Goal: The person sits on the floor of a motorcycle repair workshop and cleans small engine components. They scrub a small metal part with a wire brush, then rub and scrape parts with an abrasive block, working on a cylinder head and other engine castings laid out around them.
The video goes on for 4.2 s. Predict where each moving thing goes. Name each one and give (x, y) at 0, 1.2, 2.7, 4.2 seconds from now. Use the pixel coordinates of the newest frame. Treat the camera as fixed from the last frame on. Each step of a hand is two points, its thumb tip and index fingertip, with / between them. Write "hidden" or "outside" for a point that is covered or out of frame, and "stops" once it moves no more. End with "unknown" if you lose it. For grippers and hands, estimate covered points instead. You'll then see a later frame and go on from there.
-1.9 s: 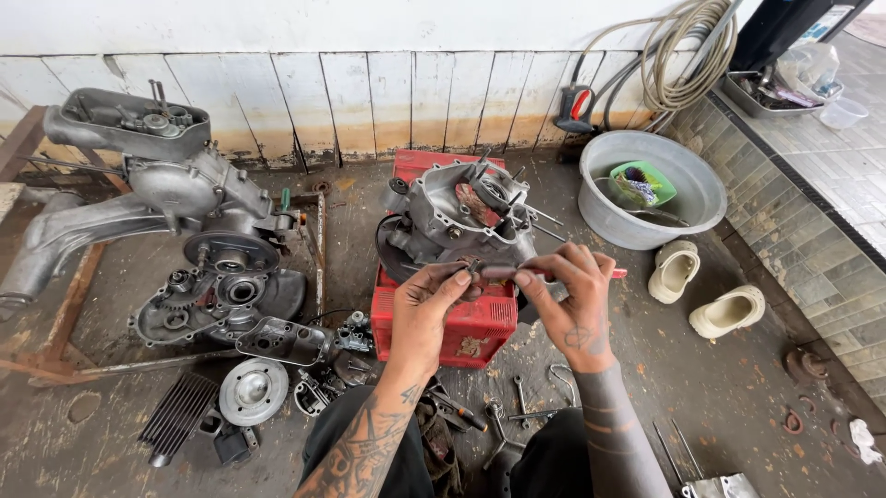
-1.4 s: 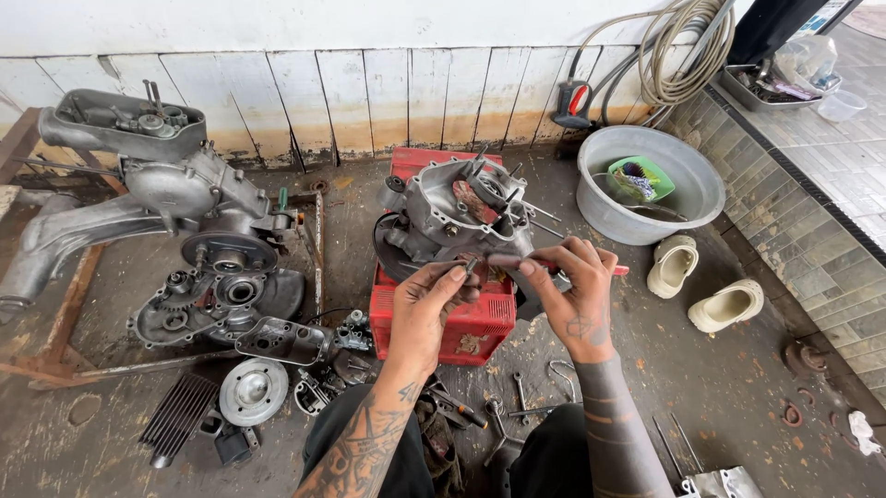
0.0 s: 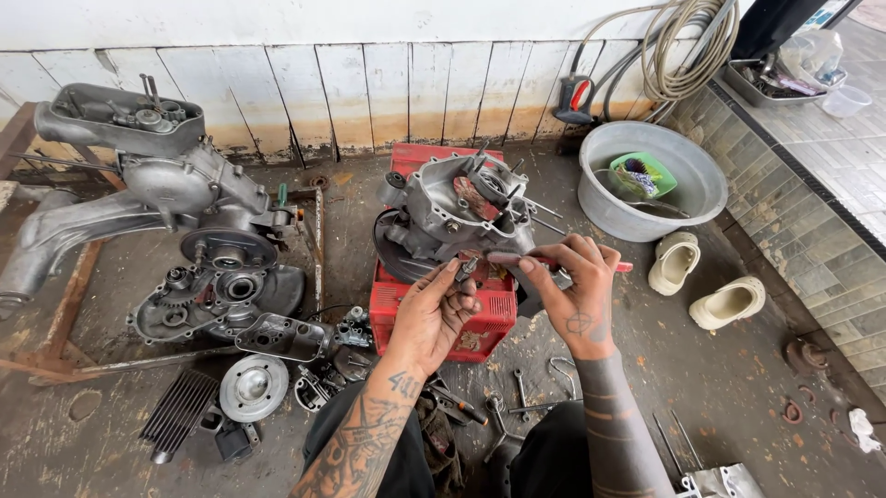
small metal bushing: (467, 268) (476, 293) (476, 278) (468, 269)
red-handled scraping tool: (556, 263) (540, 278) (553, 271) (548, 268)
left hand: (448, 267)/(459, 270) (462, 279)/(480, 283) (490, 289)/(476, 270) (471, 279)/(459, 267)
right hand: (517, 259)/(528, 260) (525, 284)/(513, 283) (524, 273)/(524, 274) (513, 270)/(521, 276)

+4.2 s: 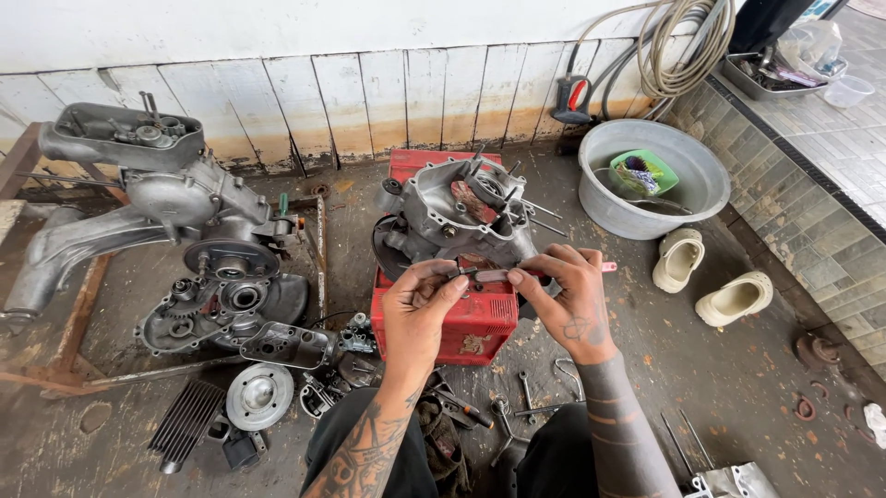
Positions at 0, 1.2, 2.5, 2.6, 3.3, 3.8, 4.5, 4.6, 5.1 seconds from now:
small metal bushing: (464, 274) (465, 277) (454, 275) (452, 276) (451, 282) (451, 283) (455, 288) stops
red-handled scraping tool: (543, 271) (539, 273) (523, 283) (522, 283) (529, 274) (533, 274) (531, 280) stops
left hand: (467, 284)/(455, 273) (464, 277)/(455, 269) (437, 258)/(447, 284) (437, 258)/(447, 286) (437, 252)/(446, 300) (437, 253)/(446, 306) (443, 254)/(447, 310) (442, 253)/(446, 309) (446, 261)/(449, 309)
right hand: (508, 274)/(516, 280) (502, 275)/(512, 280) (488, 284)/(499, 289) (487, 284)/(498, 289) (502, 266)/(506, 290) (502, 264)/(513, 289) (505, 270)/(518, 302) stops

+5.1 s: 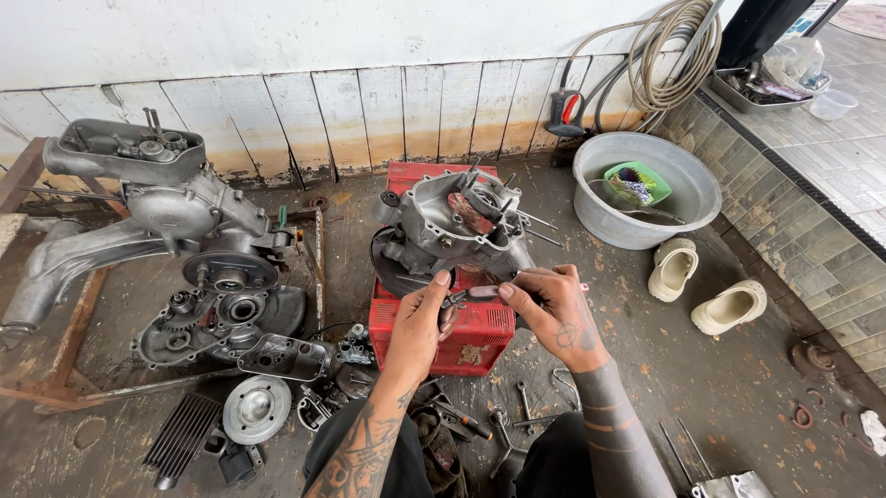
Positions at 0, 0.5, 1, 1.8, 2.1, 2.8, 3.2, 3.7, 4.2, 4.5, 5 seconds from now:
small metal bushing: (455, 297) (457, 293) (449, 273) (453, 277) (454, 278) (456, 284) (465, 291) (472, 299) (477, 297) (477, 301) (478, 308)
left hand: (441, 271)/(445, 318) (445, 275)/(451, 302) (456, 283)/(442, 267) (454, 288)/(432, 253) (455, 288)/(429, 251) (465, 295)/(437, 255) (475, 298)/(449, 263) (481, 301)/(459, 270) (482, 306)/(462, 271) (488, 308)/(466, 271) (490, 312)/(470, 273)

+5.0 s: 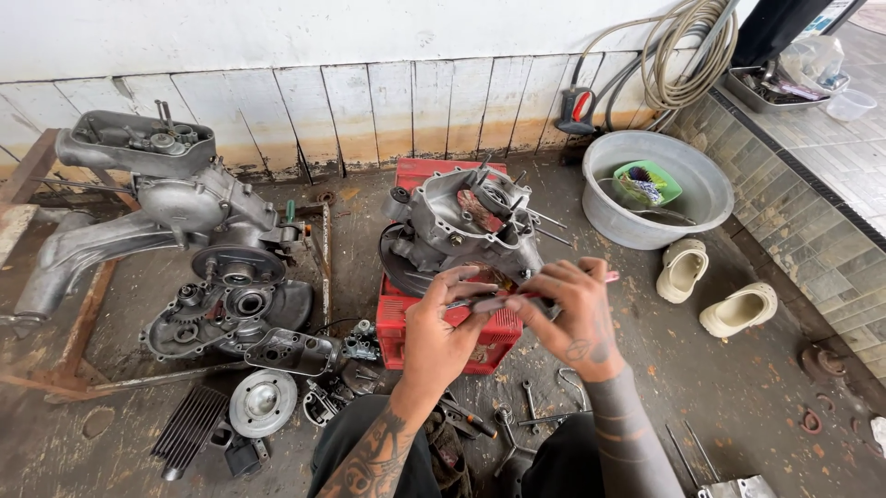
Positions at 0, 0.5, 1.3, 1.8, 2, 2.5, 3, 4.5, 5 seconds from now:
small metal bushing: (487, 306) (492, 297) (489, 307) (493, 299) (490, 308) (495, 301) (489, 295) (479, 286) (476, 287)
red-handled scraping tool: (544, 290) (557, 283) (542, 293) (560, 281) (542, 293) (560, 286) (558, 283) (518, 278) (518, 280)
left hand: (499, 310)/(479, 270) (497, 306)/(478, 271) (502, 310)/(483, 274) (501, 311)/(482, 274) (500, 308)/(482, 274) (503, 310)/(485, 275) (491, 303)/(477, 274) (480, 295)/(474, 275) (476, 293)/(482, 275)
right hand: (504, 297)/(517, 300) (517, 291)/(531, 290) (498, 303)/(515, 303) (520, 287)/(534, 289) (498, 304)/(515, 302) (518, 295)/(534, 294) (518, 284)/(532, 291) (491, 287)/(485, 285) (485, 292)/(482, 283)

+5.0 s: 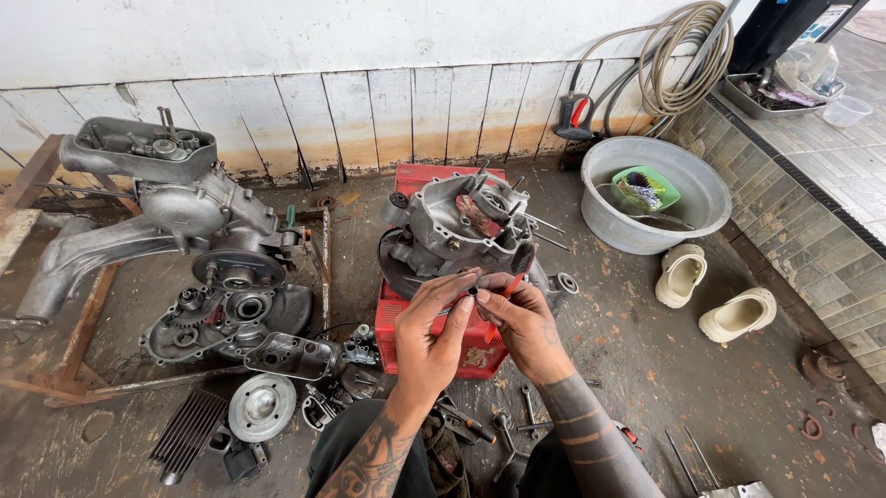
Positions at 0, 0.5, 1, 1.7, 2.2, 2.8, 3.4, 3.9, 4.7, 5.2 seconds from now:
small metal bushing: (472, 290) (478, 302) (486, 307) (488, 316) (479, 298) (478, 296) (479, 298) (474, 308) stops
red-handled scraping tool: (514, 284) (518, 284) (522, 287) (534, 291) (535, 295) (538, 297) (539, 297) (537, 301) stops
left hand: (471, 296)/(477, 278) (483, 306)/(487, 282) (487, 310)/(493, 290) (490, 318)/(501, 305) (479, 302)/(479, 282) (471, 301)/(472, 281) (472, 303)/(469, 291) (488, 313)/(477, 298) (491, 317)/(483, 295) (487, 315)/(489, 290)
right hand: (481, 295)/(478, 287) (482, 294)/(479, 285) (482, 296)/(479, 285) (497, 298)/(488, 295) (494, 302)/(486, 296) (494, 305)/(490, 297) (485, 306)/(485, 297) (482, 309)/(482, 295) (485, 314)/(481, 302) (483, 319)/(483, 306)

